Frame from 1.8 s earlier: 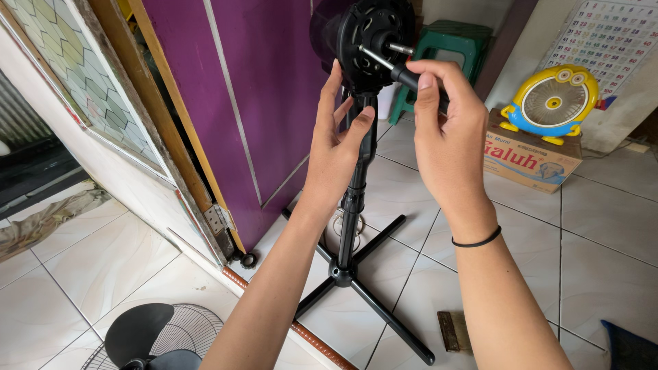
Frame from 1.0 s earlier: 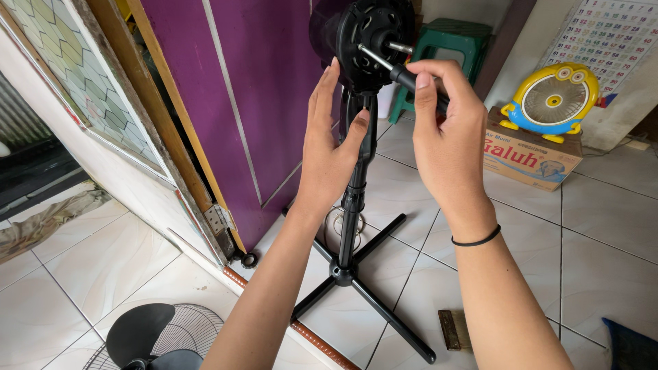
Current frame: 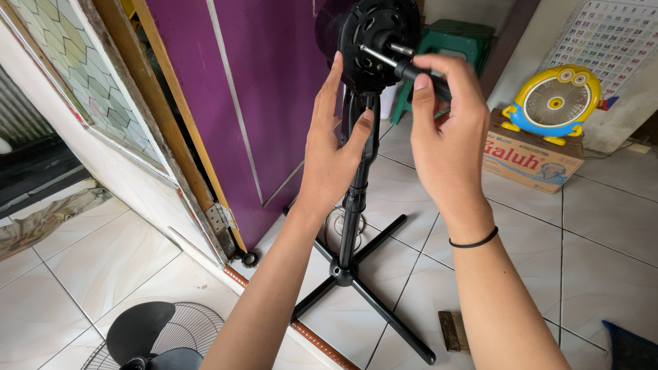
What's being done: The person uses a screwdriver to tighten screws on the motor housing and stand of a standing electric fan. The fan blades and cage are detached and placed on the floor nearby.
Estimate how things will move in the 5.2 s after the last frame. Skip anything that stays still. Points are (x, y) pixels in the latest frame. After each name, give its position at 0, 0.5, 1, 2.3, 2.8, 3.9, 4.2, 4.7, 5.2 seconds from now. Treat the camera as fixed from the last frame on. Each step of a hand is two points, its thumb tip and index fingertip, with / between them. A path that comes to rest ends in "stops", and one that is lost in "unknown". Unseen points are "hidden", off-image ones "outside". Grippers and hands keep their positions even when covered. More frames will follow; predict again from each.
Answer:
black-handled screwdriver: (407, 71) (408, 73) (407, 72) (406, 72) (401, 76) (395, 53) (391, 60) stops
small silver screw: (362, 47) (362, 47) (362, 47) (361, 45) (359, 46) (349, 48) (348, 50) (350, 51) (356, 50)
right hand: (416, 75)/(414, 61) (422, 81)/(418, 65) (421, 78)/(421, 61) (419, 76)/(414, 63) (406, 84)/(406, 65) (400, 58)/(401, 43) (393, 66)/(392, 48) (386, 73)/(383, 43) (394, 69)/(387, 50)

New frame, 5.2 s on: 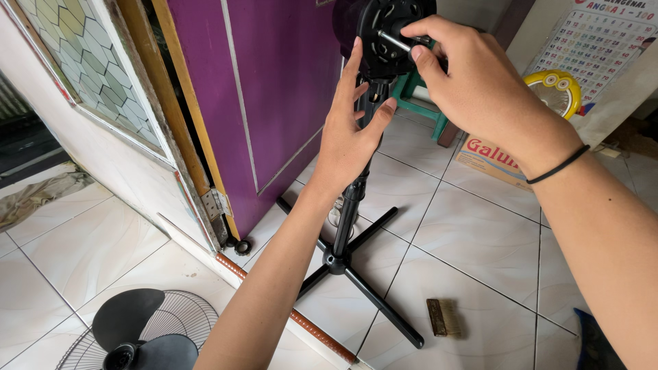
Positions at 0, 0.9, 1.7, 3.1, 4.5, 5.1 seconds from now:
black-handled screwdriver: (411, 49) (401, 41) (412, 34) (382, 111) (391, 113) (383, 113)
small silver screw: (379, 33) (383, 29) (395, 25) (360, 85) (377, 94) (370, 94)
left hand: (396, 105)/(353, 42) (402, 105)/(359, 40) (395, 97)/(358, 40) (280, 86)/(261, 35) (350, 103)/(348, 81) (347, 107)/(348, 82)
right hand: (417, 54)/(409, 35) (401, 58)/(391, 34) (425, 54)/(401, 29) (383, 125)/(362, 84) (398, 121)/(384, 98) (394, 127)/(378, 95)

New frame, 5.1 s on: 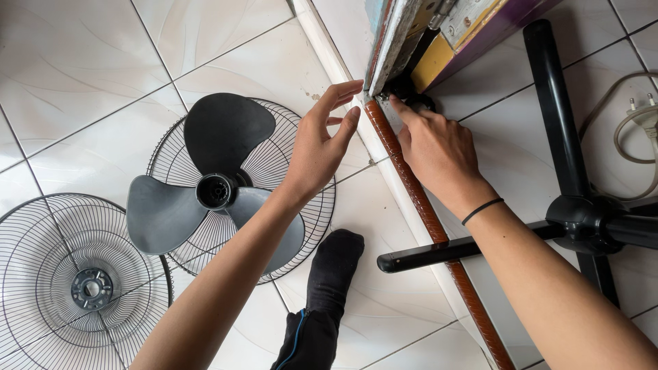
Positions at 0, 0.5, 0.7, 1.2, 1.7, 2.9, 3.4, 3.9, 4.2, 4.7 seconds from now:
black-handled screwdriver: (399, 115) (407, 138) (402, 134) (405, 134) (454, 79) (434, 70) (444, 75) (441, 68) (440, 68) (434, 64)
left hand: (361, 110)/(364, 87) (356, 108)/(359, 85) (355, 107)/(356, 86) (351, 103)/(353, 77) (393, 84)/(373, 4) (391, 78)/outside (391, 76)/outside (392, 74)/outside stops
right hand: (409, 129)/(394, 98) (401, 137)/(386, 103) (399, 141)/(384, 106) (392, 132)/(380, 96) (445, 88)/(438, 60) (428, 82)/(424, 63) (435, 86)/(432, 65) (435, 77)/(437, 58) (433, 78)/(436, 60) (441, 66)/(432, 50)

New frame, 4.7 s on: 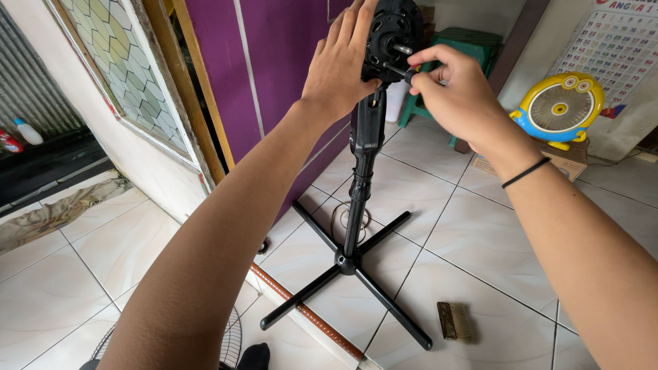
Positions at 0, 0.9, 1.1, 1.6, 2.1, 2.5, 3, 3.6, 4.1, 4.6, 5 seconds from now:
left hand: (374, 84)/outside (376, 84)/outside (376, 84)/(372, 0) (375, 83)/outside (382, 115)/(355, 54) (380, 118)/(355, 57) (379, 115)/(353, 57) (381, 119)/(358, 63) stops
right hand: (416, 77)/(408, 62) (417, 65)/(430, 102) (421, 69)/(436, 104) (416, 65)/(424, 63) (425, 54)/(427, 54) (419, 67)/(426, 59) (420, 60)/(426, 65) (420, 64)/(423, 65) (420, 78)/(425, 62) (418, 74)/(421, 58) (418, 81)/(430, 55)

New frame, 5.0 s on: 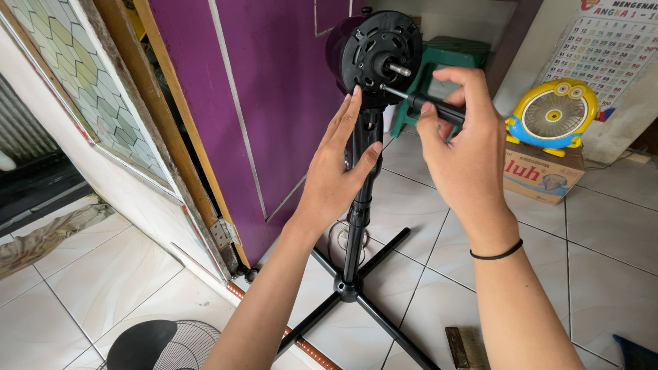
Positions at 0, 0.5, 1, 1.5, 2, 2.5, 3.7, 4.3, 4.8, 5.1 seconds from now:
right hand: (425, 107)/(438, 80) (426, 105)/(433, 91) (430, 92)/(431, 93) (430, 89)/(436, 89) (433, 103)/(439, 87) (431, 94)/(430, 94) (436, 91)/(435, 84) (434, 96)/(432, 84) (436, 92)/(435, 94) (444, 87)/(432, 95)

